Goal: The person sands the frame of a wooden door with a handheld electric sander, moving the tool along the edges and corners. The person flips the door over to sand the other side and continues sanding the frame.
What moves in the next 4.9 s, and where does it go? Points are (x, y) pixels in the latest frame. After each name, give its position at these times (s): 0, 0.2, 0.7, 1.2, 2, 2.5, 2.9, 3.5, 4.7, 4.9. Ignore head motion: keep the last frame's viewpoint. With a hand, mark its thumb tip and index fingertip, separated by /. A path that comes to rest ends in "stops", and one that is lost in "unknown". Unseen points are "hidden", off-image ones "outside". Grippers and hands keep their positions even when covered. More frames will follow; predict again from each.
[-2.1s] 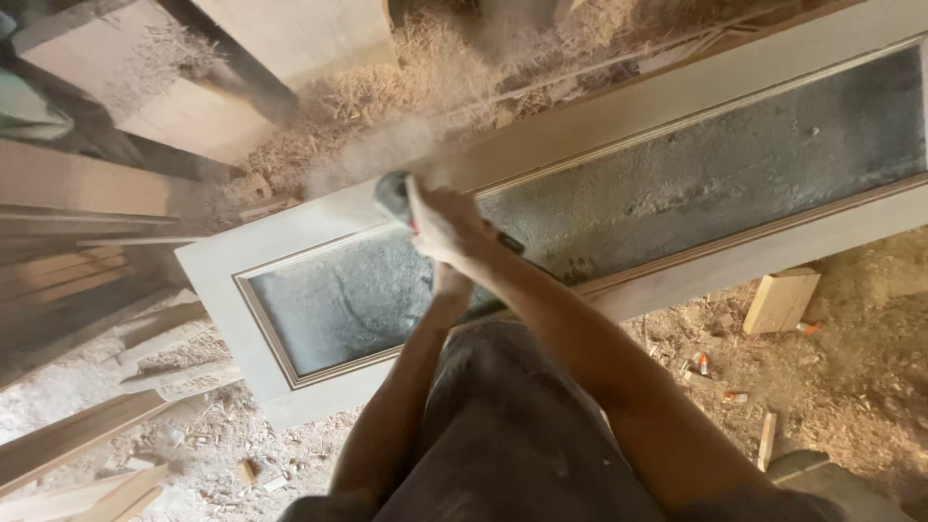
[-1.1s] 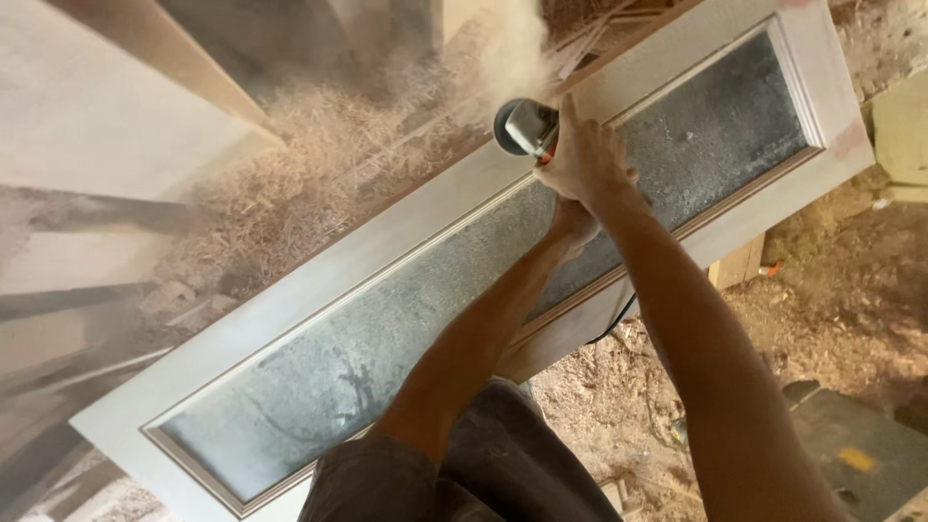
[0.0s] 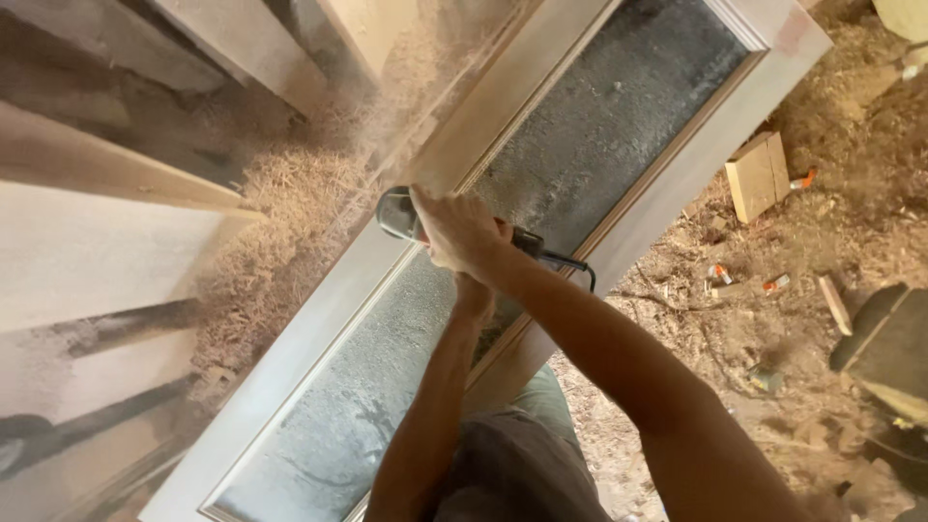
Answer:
red electric sander: (442, 225) (491, 177) (594, 99) (665, 54) (720, 12) (538, 152) (512, 125) outside (582, 66) (648, 12)
left hand: (509, 241)/(499, 226) (551, 208)/(541, 195) (651, 135)/(639, 125) (715, 98)/(703, 90) (771, 72)/(761, 67) (584, 167)/(575, 157) (572, 141)/(564, 133) (711, 37)/(700, 35) (642, 98)/(627, 94) (695, 62)/(682, 61)
right hand: (443, 248)/(423, 187) (484, 197)/(480, 134) (592, 113)/(595, 39) (669, 63)/outside (725, 28)/outside (534, 175)/(517, 128) (509, 140)/(499, 84) outside (573, 74)/(568, 25) (646, 25)/outside

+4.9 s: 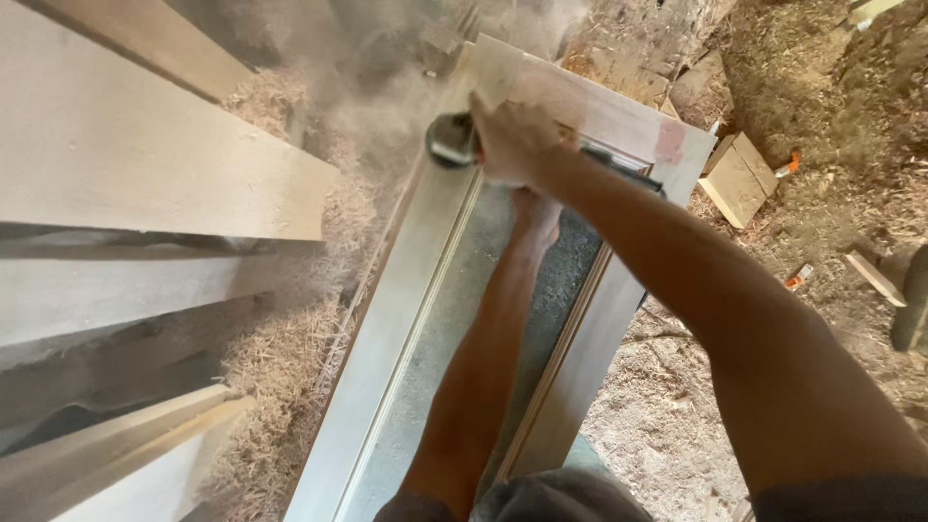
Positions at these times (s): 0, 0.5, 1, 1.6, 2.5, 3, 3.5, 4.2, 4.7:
red electric sander: (493, 145) (600, 104) (740, 175) (684, 164) (610, 149) (724, 218) (580, 135) (509, 179) (522, 142)
left hand: (563, 167)/(553, 163) (666, 139)/(657, 136) (804, 225)/(776, 206) (743, 221)/(727, 205) (679, 187)/(667, 180) (781, 282)/(752, 261) (631, 178)/(625, 175) (585, 200)/(576, 203) (584, 167)/(579, 170)
right hand: (491, 165)/(478, 104) (597, 120)/(617, 64) (724, 197)/(764, 146) (662, 182)/(704, 137) (611, 170)/(626, 103) (713, 241)/(748, 197) (577, 151)/(602, 93) (505, 194)/(494, 129) (518, 153)/(516, 97)

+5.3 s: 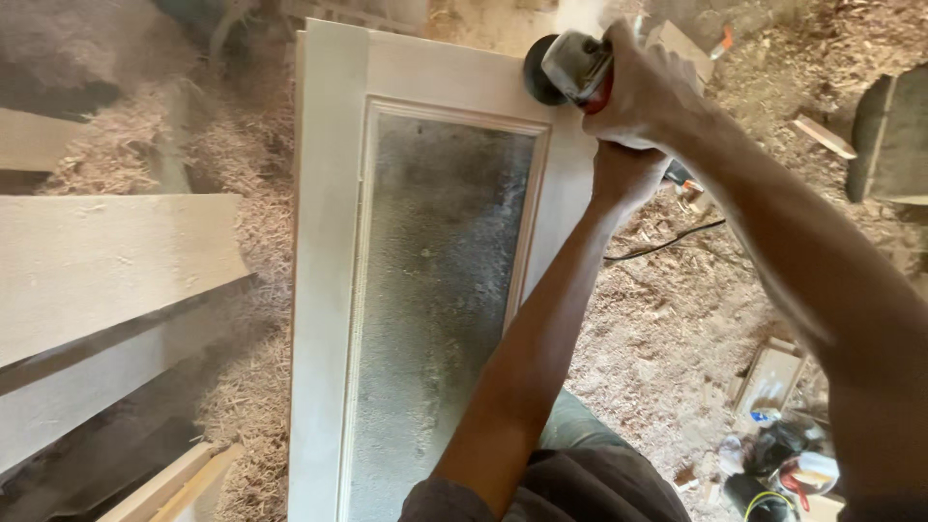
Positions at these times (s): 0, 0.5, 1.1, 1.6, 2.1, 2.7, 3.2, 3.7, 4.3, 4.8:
red electric sander: (602, 90) (588, 205) (536, 87) (557, 224) (553, 95) (516, 196) (482, 56) (543, 158) (533, 194) (389, 130)
left hand: (681, 137)/(659, 130) (678, 229)/(656, 218) (606, 108)/(587, 102) (613, 214)/(589, 201) (623, 124)/(606, 116) (597, 181)/(579, 167) (562, 77)/(554, 68) (616, 160)/(604, 146) (601, 203)/(590, 187) (461, 294)/(455, 276)
right hand: (595, 123)/(607, 53) (596, 214)/(594, 168) (541, 112)/(542, 51) (552, 230)/(545, 188) (550, 114)/(545, 61) (503, 209)/(488, 162) (478, 81)/(463, 18) (526, 171)/(518, 136) (522, 205)/(505, 168) (351, 138)/(357, 102)

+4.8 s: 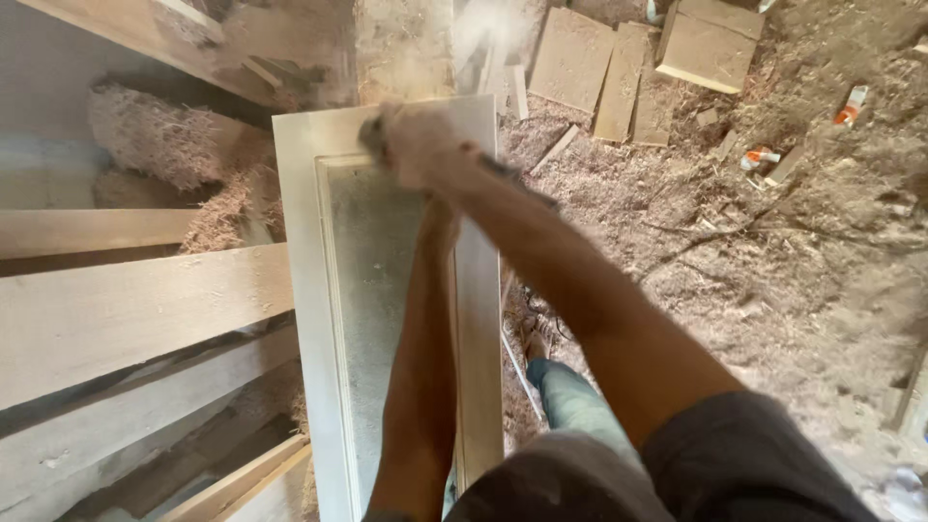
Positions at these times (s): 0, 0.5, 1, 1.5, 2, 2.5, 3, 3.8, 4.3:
red electric sander: (420, 148) (385, 445) outside outside outside outside outside outside outside
white power strip: (546, 284) (546, 284) (546, 284) (546, 284) (546, 284) (546, 284) (546, 284) (663, 274) (707, 256)
left hand: (493, 280)/(489, 266) (463, 447)/(458, 431) outside outside outside outside outside outside outside
right hand: (391, 158)/(395, 130) (361, 470)/(349, 390) outside outside outside outside (779, 297)/(786, 294) outside outside

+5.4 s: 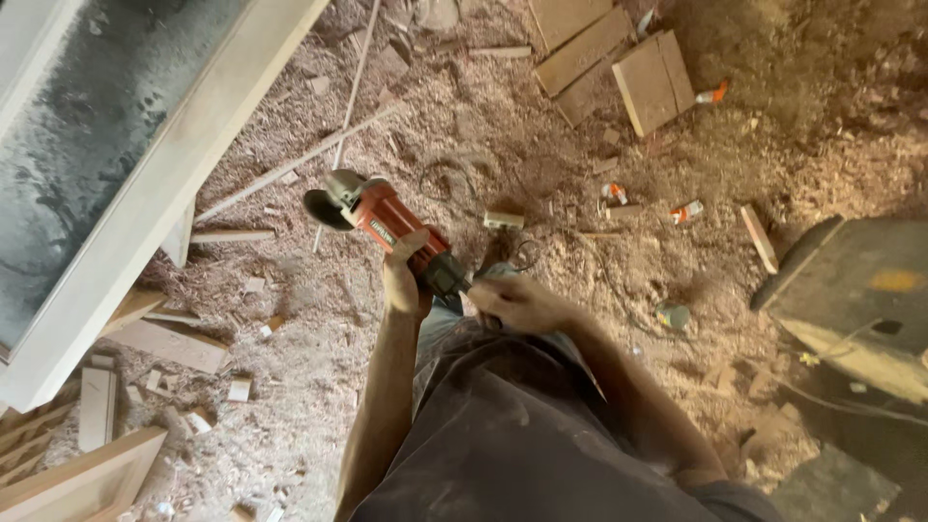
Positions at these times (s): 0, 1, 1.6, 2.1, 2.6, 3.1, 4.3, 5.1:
red electric sander: (389, 225) (477, 169) (346, 152) (246, 185) (338, 125) (456, 158) (859, 328) outside
left hand: (417, 236)/(430, 232) (468, 136)/(490, 153) (336, 131)/(347, 123) (208, 156)/(243, 155) (305, 99)/(350, 88) (449, 135)/(484, 146) (867, 303)/(893, 321) outside
right hand: (484, 292)/(483, 298) (481, 251)/(483, 255) (618, 269)/(620, 280) (633, 259)/(640, 273) (679, 261)/(674, 274) (785, 491)/(742, 469) outside outside

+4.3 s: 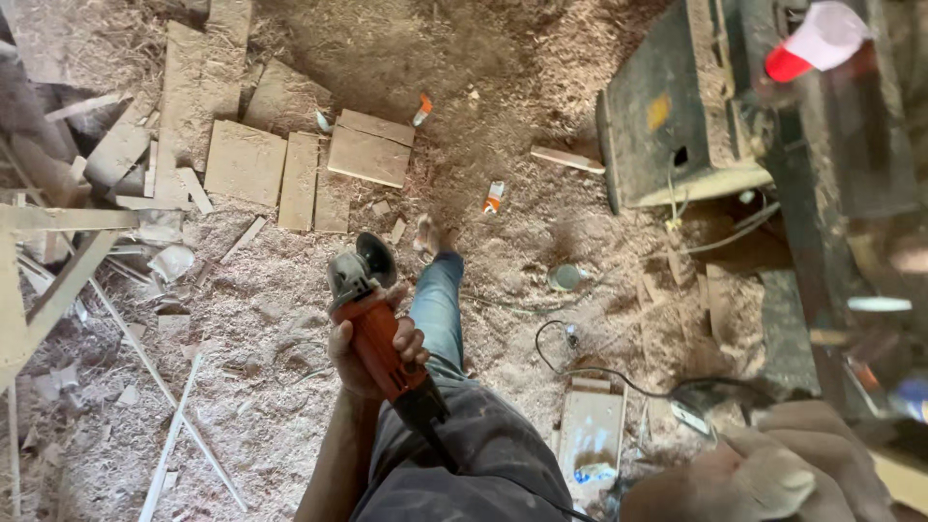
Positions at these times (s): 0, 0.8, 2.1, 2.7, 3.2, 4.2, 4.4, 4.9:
red electric sander: (377, 331) (298, 51) outside outside outside outside outside outside
left hand: (339, 323)/(403, 287) (259, 46)/(297, 18) outside outside outside outside outside outside
right hand: (757, 425)/(750, 436) outside outside outside outside outside outside outside

